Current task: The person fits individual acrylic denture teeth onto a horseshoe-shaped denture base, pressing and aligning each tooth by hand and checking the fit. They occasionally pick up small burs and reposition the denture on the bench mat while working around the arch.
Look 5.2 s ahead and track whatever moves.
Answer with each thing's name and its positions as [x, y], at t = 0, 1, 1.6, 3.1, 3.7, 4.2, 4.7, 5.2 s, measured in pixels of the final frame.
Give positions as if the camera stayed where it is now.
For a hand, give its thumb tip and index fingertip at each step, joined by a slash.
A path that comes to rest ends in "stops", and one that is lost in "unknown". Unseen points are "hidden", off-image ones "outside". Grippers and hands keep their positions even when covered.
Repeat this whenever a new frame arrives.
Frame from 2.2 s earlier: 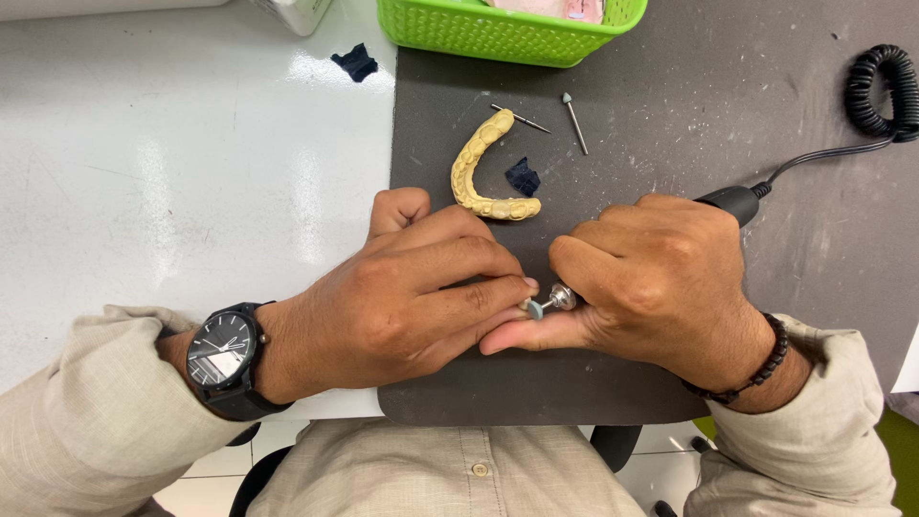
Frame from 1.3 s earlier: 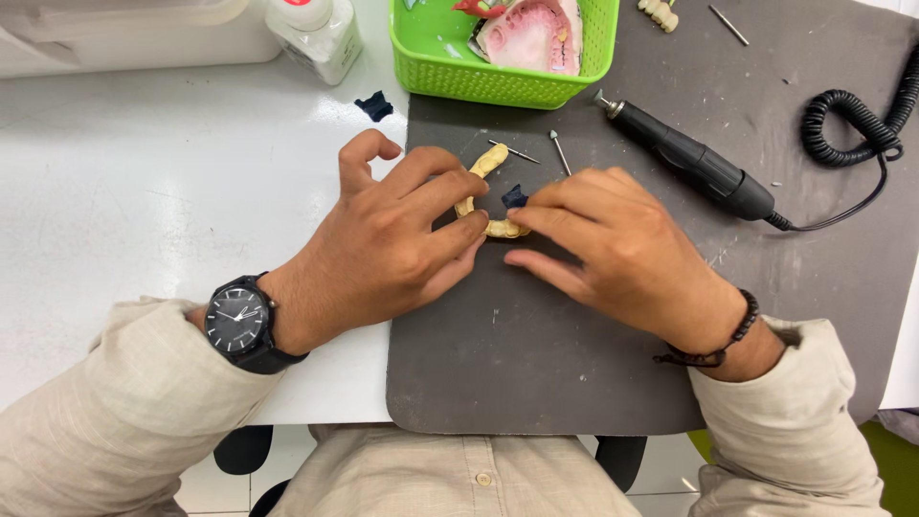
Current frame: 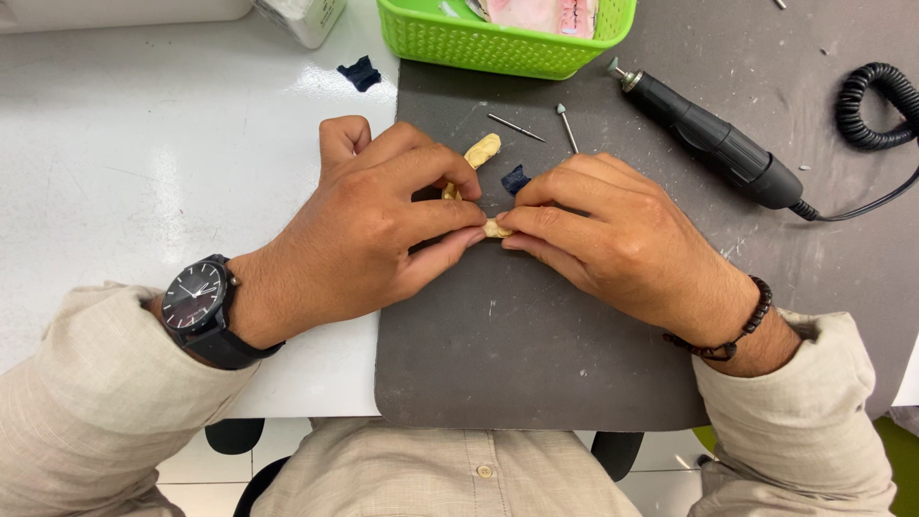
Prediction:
yellow horseshoe-shaped dental arch: [465, 208] [477, 216] [477, 216] [476, 178] [475, 157] [524, 205] [512, 231] [512, 235]
small acrylic tooth piece: [491, 227] [492, 227] [494, 229] [525, 230] hidden hidden hidden hidden
left hand: [475, 244]/[469, 233] [467, 245]/[477, 231] [469, 248]/[479, 228] [484, 256]/[504, 228] [481, 234]/[470, 106] [482, 250]/[527, 170] [471, 202]/[508, 219] [490, 234]/[512, 203]
right hand: [509, 253]/[508, 224] [505, 241]/[505, 222] [511, 245]/[502, 215] [536, 240]/[569, 201] [506, 206]/[544, 186] [553, 216]/[564, 169] [530, 217]/[532, 207] [513, 230]/[522, 204]

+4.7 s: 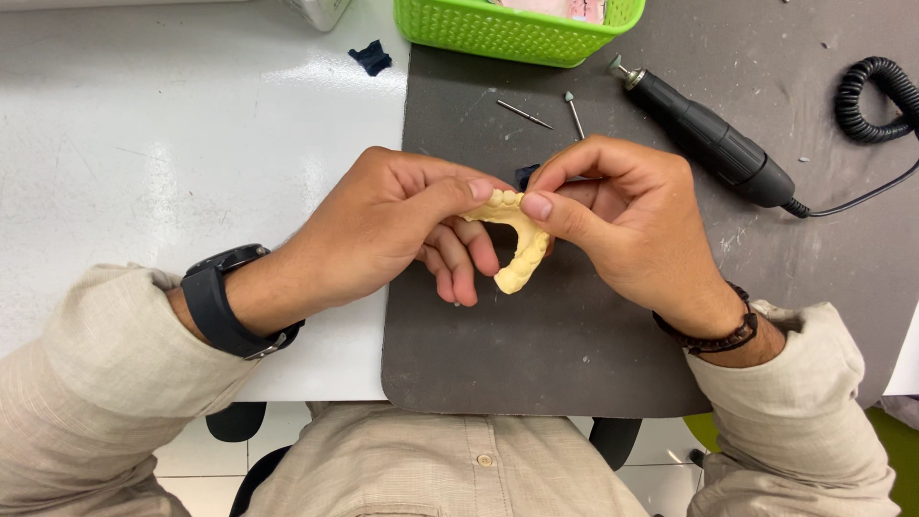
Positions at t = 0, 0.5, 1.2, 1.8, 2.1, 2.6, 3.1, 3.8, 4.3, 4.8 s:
yellow horseshoe-shaped dental arch: [517, 218] [517, 220] [504, 230] [501, 225] [492, 222] [502, 246] [527, 182] [475, 188] [474, 214] [474, 214]
small acrylic tooth piece: hidden hidden [502, 224] [505, 227] hidden hidden hidden hidden [491, 202] hidden
left hand: [477, 188]/[512, 207] [495, 220]/[517, 190] [506, 245]/[529, 186] [501, 250]/[496, 166] [488, 205]/[473, 102] [482, 260]/[538, 168] [499, 211]/[505, 154] [474, 211]/[486, 199] [486, 224]/[482, 173] [501, 186]/[508, 109]
right hand: [535, 205]/[536, 195] [519, 217]/[529, 190] [517, 223]/[530, 203] [518, 230]/[526, 211] [524, 236]/[538, 167] [562, 174]/[543, 155] [592, 155]/[554, 151] [562, 180]/[571, 145] [535, 190]/[534, 162] [545, 170]/[524, 171]

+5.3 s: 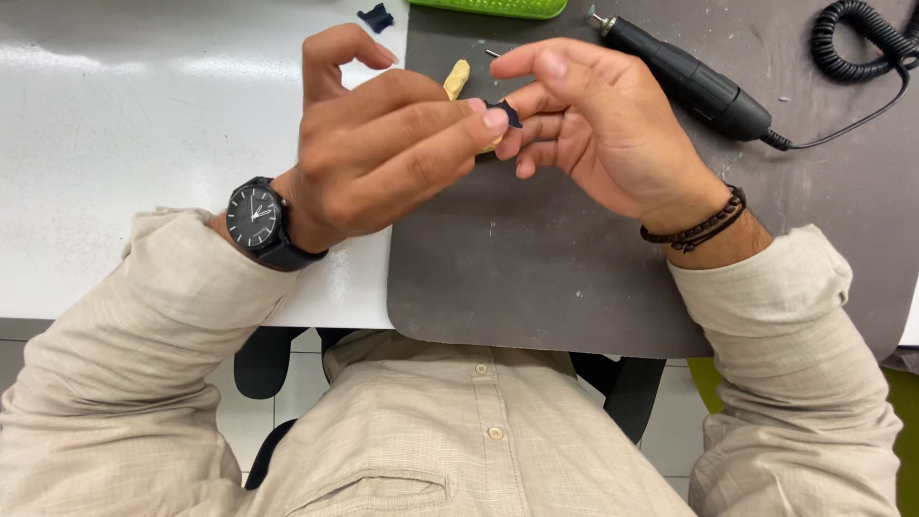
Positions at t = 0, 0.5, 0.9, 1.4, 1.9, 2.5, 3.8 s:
yellow horseshoe-shaped dental arch: [454, 89] [454, 89] [454, 89] [460, 132] [461, 139] [487, 122] [466, 131]
dark blue articulating paper scrap: [504, 113] [510, 136] [494, 145] [515, 142] [531, 138] hidden hidden
small acrylic tooth piece: hidden hidden hidden [475, 148] [482, 148] [507, 131] [494, 162]
left hand: [471, 118]/[493, 108] [468, 161]/[470, 130] [476, 141]/[484, 100] [457, 168]/[461, 142] [460, 167]/[455, 153] [489, 168]/[481, 124] [478, 187]/[477, 172]
right hand: [551, 64]/[503, 69] [519, 125]/[525, 103] [514, 148]/[521, 112] [531, 134]/[522, 119] [543, 134]/[527, 117] [535, 154]/[526, 117] [500, 181]/[499, 152]

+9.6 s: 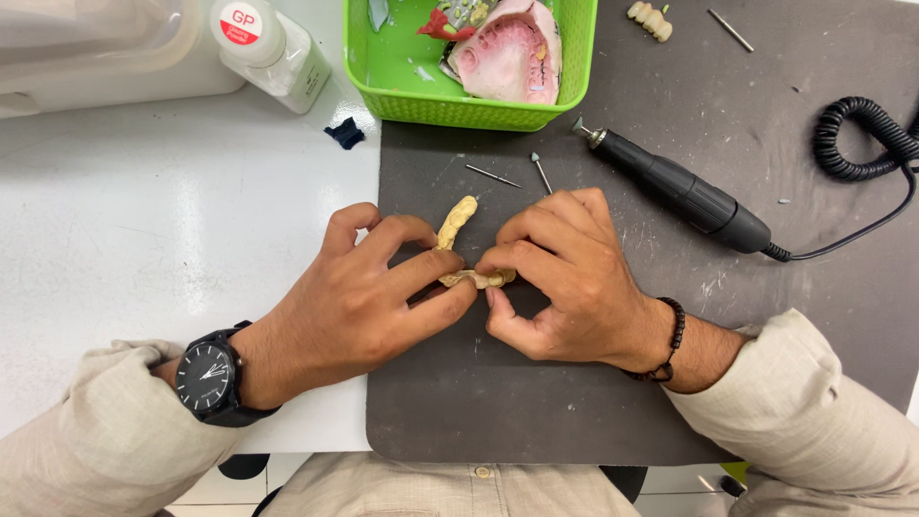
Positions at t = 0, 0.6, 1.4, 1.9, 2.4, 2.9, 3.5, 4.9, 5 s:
dark blue articulating paper scrap: hidden hidden hidden [537, 239] [512, 268] [485, 299] [505, 269] [501, 354] [494, 353]
small acrylic tooth piece: [480, 280] [479, 283] hidden hidden [458, 289] hidden hidden hidden hidden
left hand: [441, 298]/[458, 288] [451, 306]/[460, 292] [455, 306]/[464, 268] [452, 306]/[465, 270] [471, 327]/[465, 257] [461, 312]/[462, 229] [447, 313]/[478, 278] [466, 363]/[508, 251] [474, 362]/[513, 246]
right hand: [498, 293]/[492, 272] [494, 298]/[486, 274] [474, 298]/[474, 274] [556, 261]/[553, 222] [528, 270]/[529, 251] [503, 311]/[509, 281] [529, 273]/[526, 264] [532, 383]/[518, 377] [536, 382]/[513, 378]

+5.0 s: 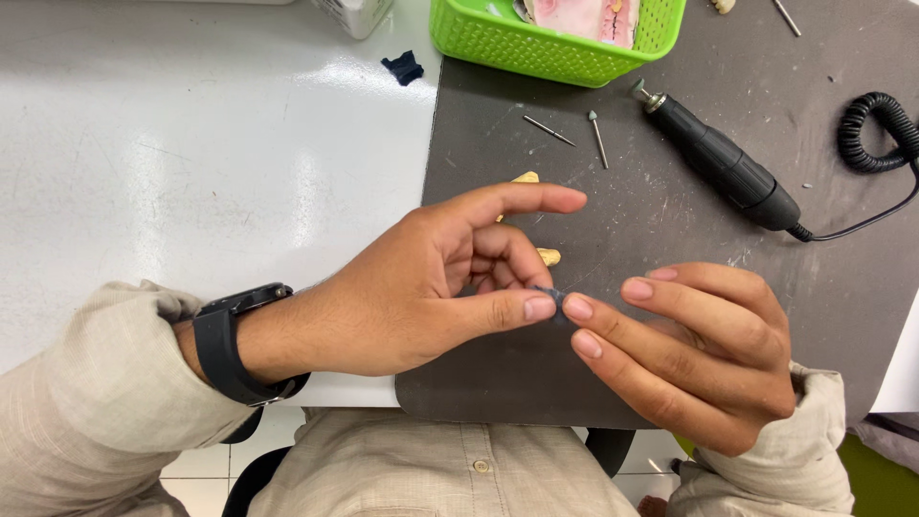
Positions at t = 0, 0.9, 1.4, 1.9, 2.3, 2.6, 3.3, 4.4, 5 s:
yellow horseshoe-shaped dental arch: [511, 217] [511, 217] [511, 217] [501, 251] [501, 258] [503, 259] [499, 249] [494, 249] [490, 247]
dark blue articulating paper scrap: [556, 303] [543, 287] [549, 269] [550, 271] [533, 265] [533, 264] [530, 256] stops
left hand: [551, 305]/[587, 195] [531, 311]/[558, 232] [521, 280]/[543, 200] [496, 283]/[487, 266] [514, 278]/[507, 263] [510, 277]/[504, 268] [503, 267]/[495, 250] [500, 270]/[498, 257] [507, 277]/[500, 262]
right hand: [594, 334]/[581, 326] [563, 291]/[582, 232] [571, 281]/[587, 223] [566, 271]/[578, 227] [543, 263]/[555, 225] [544, 263]/[555, 228] [541, 250]/[574, 216] [529, 247]/[564, 219] [534, 249]/[558, 211]

